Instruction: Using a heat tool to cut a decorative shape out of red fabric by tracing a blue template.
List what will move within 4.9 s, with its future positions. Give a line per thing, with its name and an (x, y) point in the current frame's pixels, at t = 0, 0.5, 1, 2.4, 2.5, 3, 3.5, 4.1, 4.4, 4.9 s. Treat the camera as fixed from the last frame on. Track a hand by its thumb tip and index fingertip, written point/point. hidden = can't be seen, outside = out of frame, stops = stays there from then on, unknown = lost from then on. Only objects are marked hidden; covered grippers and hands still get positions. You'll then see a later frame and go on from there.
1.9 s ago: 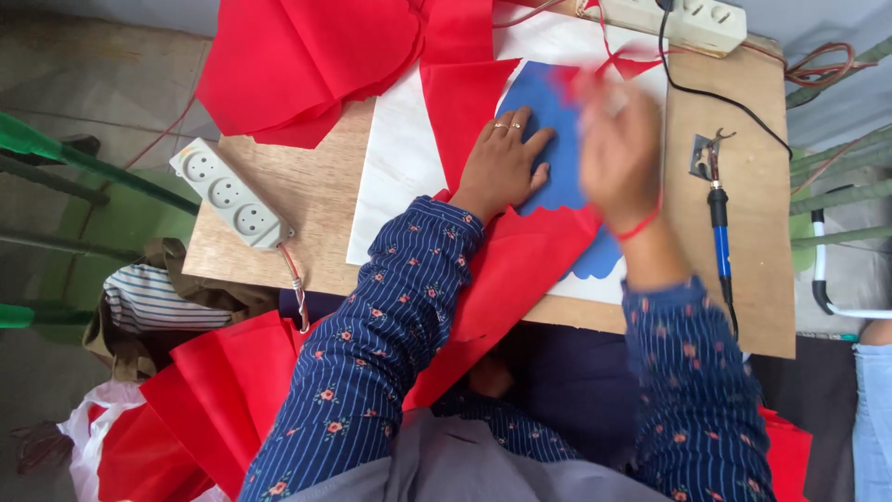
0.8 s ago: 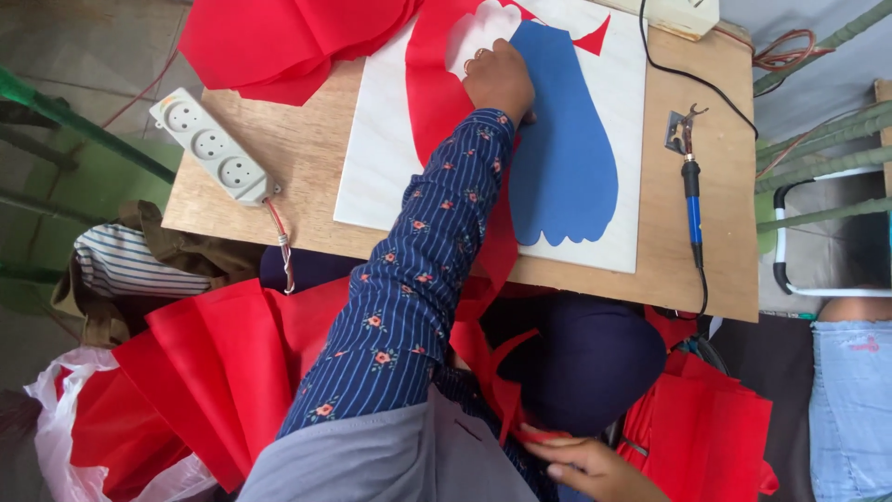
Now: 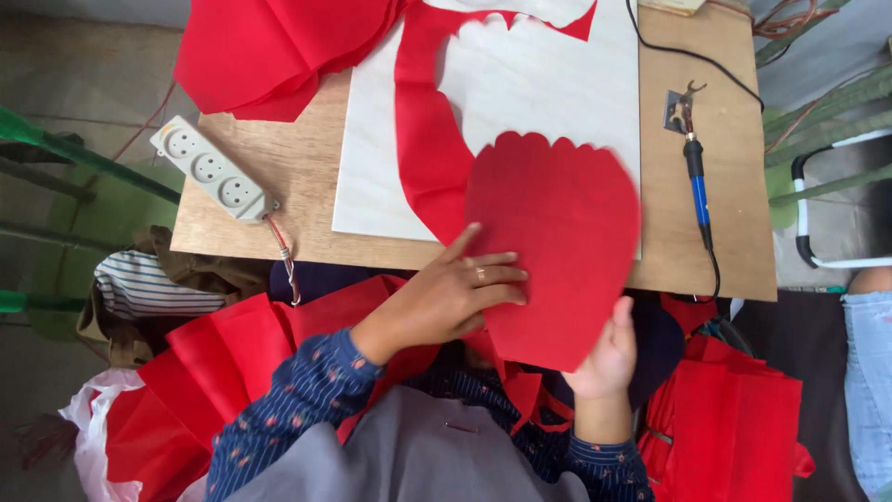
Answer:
blue scalloped template: hidden hidden hidden (421, 243) (437, 262) (524, 366) (589, 292) (582, 268) (595, 266) (627, 273)
red fabric petal cutout: (555, 244) (569, 231) (569, 227) (534, 209) (530, 211) (518, 243) (437, 299) (224, 136) (234, 96) (254, 18)
left hand: (491, 332)/(522, 299) (460, 315)/(449, 273) (462, 289)/(439, 272) (439, 266)/(431, 265) (436, 264)/(433, 268) (455, 281)/(462, 264) (386, 294)/(407, 276) (360, 224)/(370, 200) (334, 205)/(341, 185) (358, 93)/(372, 64)
right hand: (634, 294)/(591, 260) (546, 328)/(555, 298) (528, 335)/(540, 298) (555, 312)/(526, 279) (543, 316)/(523, 282) (496, 399)/(502, 312) (537, 335)/(536, 327) (619, 336)/(624, 312) (627, 334)/(635, 311) (652, 342)/(659, 322)

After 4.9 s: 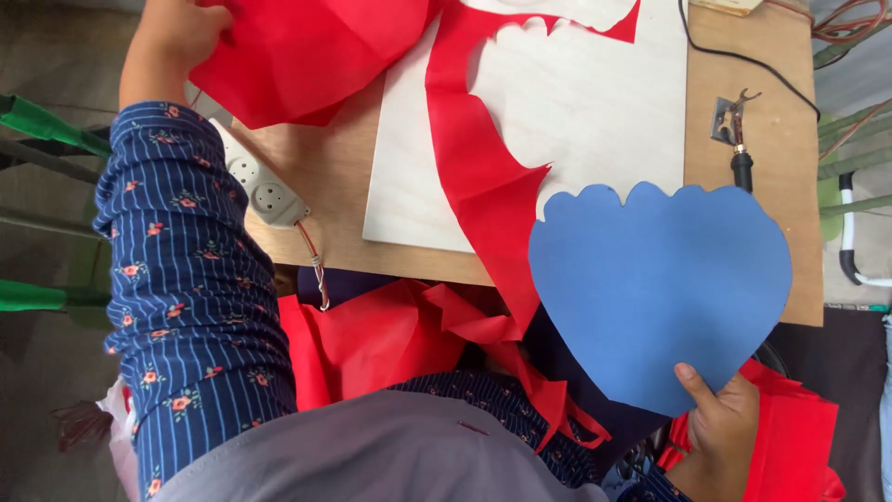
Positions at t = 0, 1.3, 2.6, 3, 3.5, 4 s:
blue scalloped template: (661, 289) (726, 325) (805, 342) (836, 355) (816, 343) (800, 349)
long red fabric strip: (376, 335) (427, 336) (512, 357) (431, 270) (366, 201) (323, 154)
left hand: (390, 99)/(405, 69) (500, 148)/(505, 153) (581, 329)/(673, 339) unknown
right hand: (684, 363)/(693, 343) (744, 392)/(782, 364) (818, 435)/(868, 399) (844, 461)/(886, 432) (825, 438)/(871, 405) (807, 442)/(848, 409)

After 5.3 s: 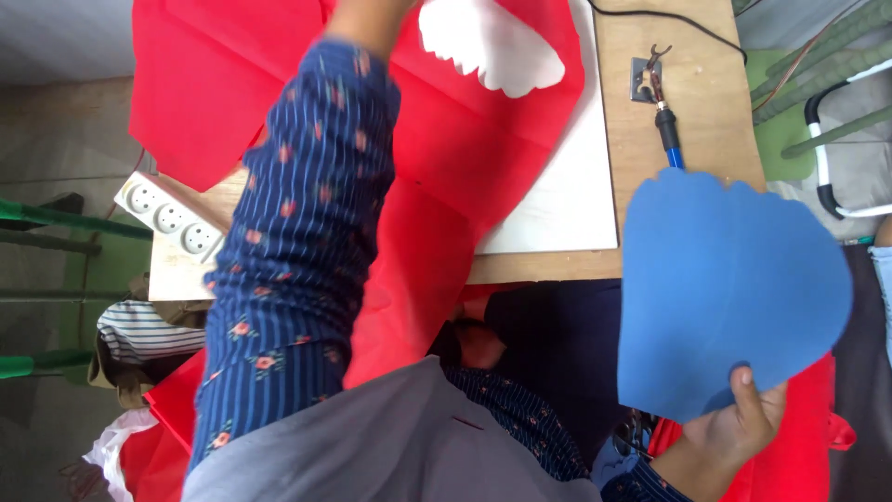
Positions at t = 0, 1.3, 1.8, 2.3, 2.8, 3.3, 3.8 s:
blue scalloped template: (725, 286) (721, 200) (430, 73) (412, 83) (410, 87) (400, 81) (421, 74)
long red fabric strip: (425, 209) (364, 245) (334, 265) (340, 260) (369, 284) (428, 268) (449, 275)
left hand: (429, 36)/(445, 27) (397, 302)/(397, 281) (445, 209)/(410, 163) (444, 308)/(442, 280) (421, 382)/(445, 351) (469, 325)/(475, 292) (437, 299)/(410, 237)
right hand: (741, 370)/(778, 329) (710, 286)/(769, 247) (478, 135)/(443, 105) (470, 138)/(436, 111) (470, 134)/(438, 106) (473, 123)/(438, 102) (509, 84)/(472, 73)

